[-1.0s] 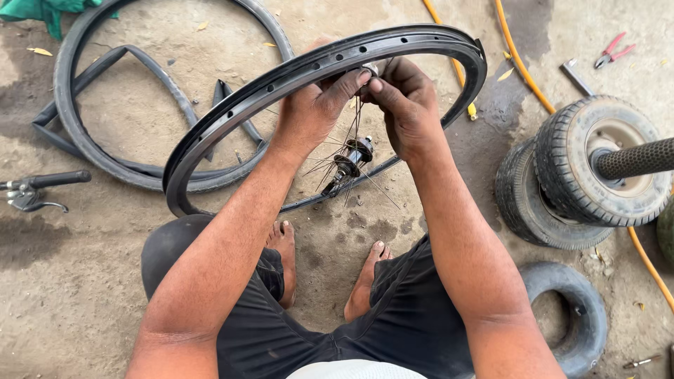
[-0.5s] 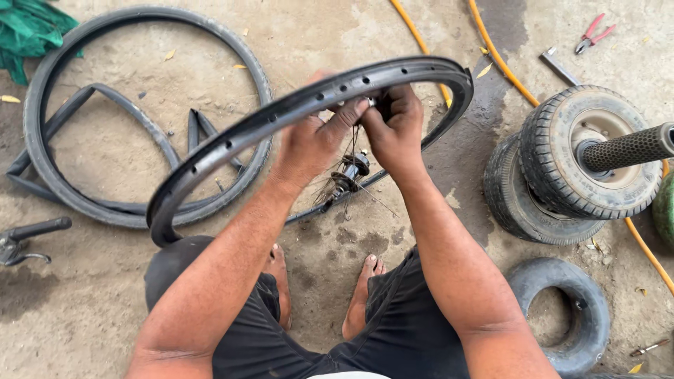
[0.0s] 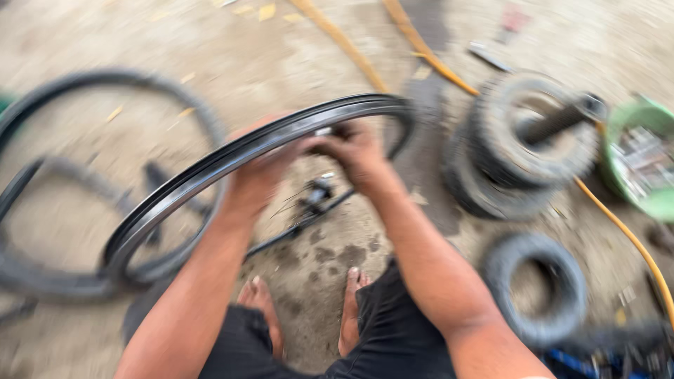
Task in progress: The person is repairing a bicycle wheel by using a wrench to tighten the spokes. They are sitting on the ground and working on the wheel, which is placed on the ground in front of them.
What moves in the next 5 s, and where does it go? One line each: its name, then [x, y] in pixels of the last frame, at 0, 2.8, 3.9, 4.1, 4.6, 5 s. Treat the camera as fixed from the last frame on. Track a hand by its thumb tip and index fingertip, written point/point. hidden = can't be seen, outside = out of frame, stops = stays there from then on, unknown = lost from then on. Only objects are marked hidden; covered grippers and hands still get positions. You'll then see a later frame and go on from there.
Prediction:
black bicycle wheel rim: [258, 140] [334, 124] [350, 118] [352, 121] [351, 121] [355, 115]
wheel hub with loose spokes: [318, 194] [350, 183] [359, 176] [360, 178] [362, 175] [356, 183]
round silver spoke wrench: [322, 132] [479, 110] [463, 89] [461, 91] [465, 91] [483, 91]
left hand: [310, 139]/[307, 133] [329, 140]/[331, 126] [343, 140]/[329, 126] [340, 148]/[338, 129] [339, 145]/[339, 131] [343, 142]/[346, 132]
right hand: [311, 140]/[310, 132] [461, 87]/[463, 98] [450, 78]/[456, 92] [449, 82]/[453, 95] [456, 85]/[456, 99] [475, 85]/[467, 98]

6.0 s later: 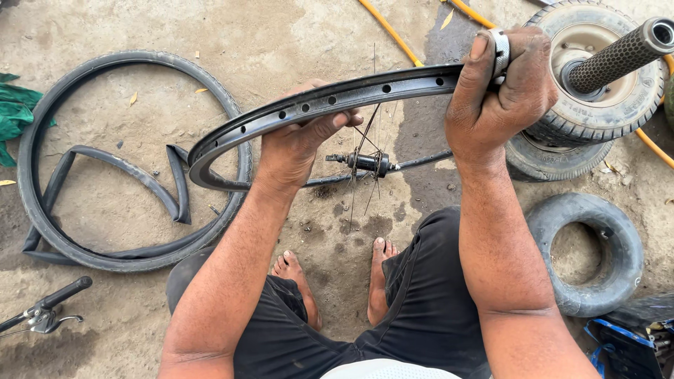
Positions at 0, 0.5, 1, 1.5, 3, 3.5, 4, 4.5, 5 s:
black bicycle wheel rim: [358, 95] [357, 87] [355, 95] [358, 89] [348, 99] [240, 130] [254, 125] [276, 101] [284, 107]
wheel hub with loose spokes: [368, 163] [365, 163] [365, 163] [366, 165] [372, 167] [349, 172] [348, 176] [354, 164] [291, 210]
round silver spoke wrench: [499, 53] [501, 51] [500, 56] [502, 53] [494, 69] hidden hidden hidden [400, 152]
left hand: [347, 119]/[341, 103] [346, 118]/[338, 99] [346, 122]/[341, 103] [344, 122]/[339, 104] [336, 114]/[336, 101] [299, 125]/[337, 123] [337, 134]/[348, 119] [336, 149]/[335, 136] [273, 112]/[294, 87]
right hand: [486, 39]/[484, 60] [486, 41]/[486, 60] [485, 46]/[485, 62] [485, 49]/[482, 56] [468, 62]/[494, 31] unknown

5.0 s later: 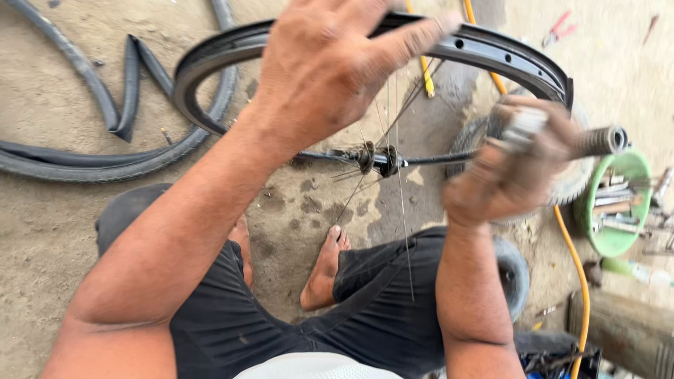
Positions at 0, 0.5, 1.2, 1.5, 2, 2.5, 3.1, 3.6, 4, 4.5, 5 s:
black bicycle wheel rim: [421, 37] [466, 6] [468, 13] [466, 13] outside [458, 6] outside outside [399, 6] [399, 19] [399, 33]
wheel hub with loose spokes: [379, 160] [409, 137] [406, 137] [406, 137] [397, 140] [400, 131] [410, 118] [415, 102] [410, 107] [403, 113] [378, 120]
round silver spoke wrench: [523, 128] [445, 49] [441, 60] [431, 61] [411, 56] [425, 57] [434, 37] [434, 28] [423, 39] [418, 49] [419, 67]
left hand: [398, 39]/[453, 15] [385, 36]/outside [385, 46]/[432, 6] [389, 46]/[430, 8] [389, 35]/outside [386, 40]/[426, 2] [429, 19]/outside [431, 19]/outside [434, 75]/[433, 64] [422, 92]/[414, 40] [409, 88]/[418, 17]
right hand: [492, 144]/[512, 110] [422, 56]/[453, 42] [406, 55]/[459, 61] [407, 57]/[444, 69] [423, 67]/[427, 65] [433, 43]/[429, 43] [452, 50]/[439, 33] [431, 49]/[448, 23] [431, 53]/[437, 25] [446, 56]/[430, 42] [440, 54]/[420, 55]

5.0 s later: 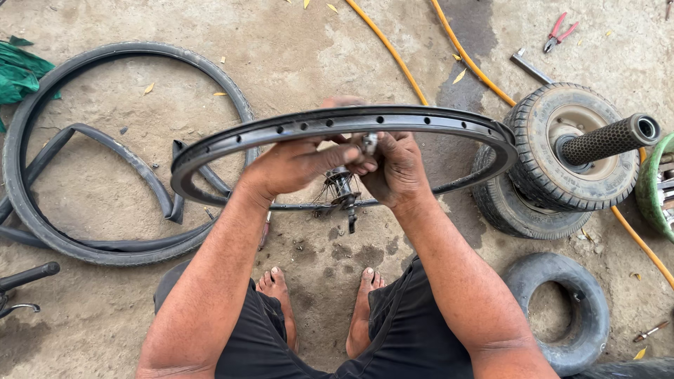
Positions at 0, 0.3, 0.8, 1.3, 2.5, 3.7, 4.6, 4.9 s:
black bicycle wheel rim: [348, 121] [336, 133] [328, 119] [319, 114] [341, 130] [335, 120] [341, 139] [328, 132]
wheel hub with loose spokes: [342, 187] [339, 189] [332, 191] [323, 190] [332, 202] [361, 203] [349, 195] [329, 199]
round silver spoke wrench: [369, 143] [368, 140] [348, 127] [335, 122] hidden [364, 134] [376, 143] [362, 132]
left hand: [360, 161]/[362, 107] [368, 157]/[371, 113] [373, 135]/[357, 113] [360, 123]/[345, 104] [377, 145]/[366, 123] [353, 138]/[353, 104] [379, 167]/[374, 125] [380, 145]/[361, 121]
right hand: [382, 132]/[369, 133] [379, 130]/[367, 117] [377, 141]/[357, 141] [365, 132]/[349, 151] [390, 138]/[362, 144] [379, 144]/[366, 129] [390, 131]/[369, 149] [386, 147]/[366, 154]

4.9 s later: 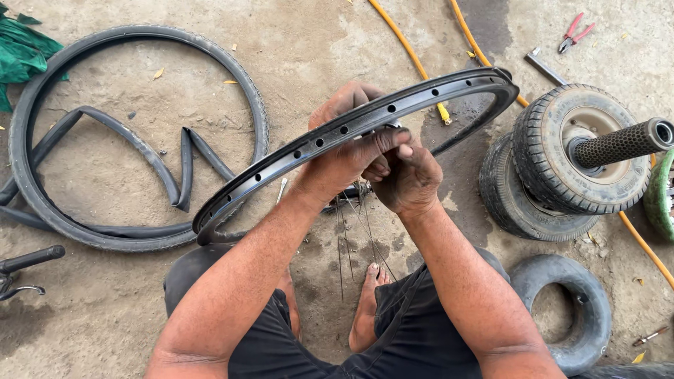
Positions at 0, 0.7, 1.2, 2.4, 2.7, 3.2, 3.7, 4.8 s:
black bicycle wheel rim: [353, 124] [356, 119] [357, 127] [362, 129] [367, 135] [367, 134] stops
wheel hub with loose spokes: [350, 193] [351, 189] [348, 189] [362, 200] [358, 191] [360, 191] [357, 189] [354, 184]
round silver spoke wrench: [388, 126] [398, 124] [397, 130] [400, 136] [401, 137] [399, 143] [409, 134] [397, 136]
left hand: [409, 140]/[388, 114] [388, 150]/[397, 122] [394, 156]/[408, 121] [421, 136]/[393, 132] [409, 152]/[390, 136] [402, 165]/[400, 121] [395, 152]/[394, 124] [400, 149]/[385, 122]
right hand: [409, 142]/[387, 149] [419, 122]/[390, 127] [418, 123]/[398, 149] [419, 132]/[385, 126] [429, 127]/[390, 128] [407, 128]/[380, 136] [414, 129]/[390, 142] [406, 127]/[377, 140]

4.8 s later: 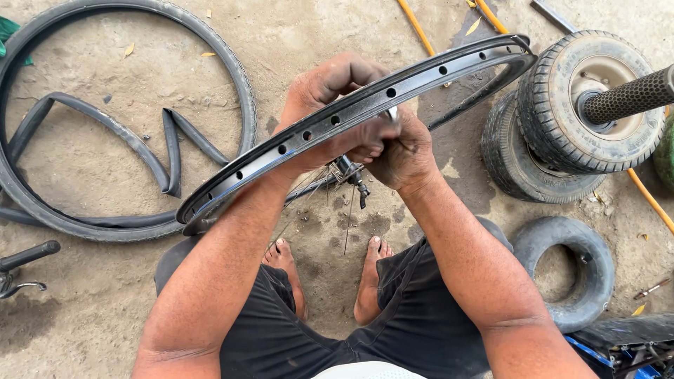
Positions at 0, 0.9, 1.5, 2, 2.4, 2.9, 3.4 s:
black bicycle wheel rim: [358, 108] [368, 128] [376, 101] [374, 95] [441, 78] [462, 77] [456, 86]
wheel hub with loose spokes: [348, 169] [343, 171] [360, 170] [386, 146] [383, 147] [379, 148] [377, 140]
left hand: [394, 130]/[376, 100] [379, 100]/[371, 82] [403, 126]/[399, 91] [400, 171]/[388, 103] [466, 94]/[477, 60] [488, 100]/[479, 87] [478, 86]/[457, 79]
right hand: [401, 102]/[371, 118] [395, 105]/[377, 122] [394, 99]/[384, 91] [423, 76]/[411, 94] [430, 79]/[403, 94] [432, 77]/[410, 103] [426, 73]/[408, 99]

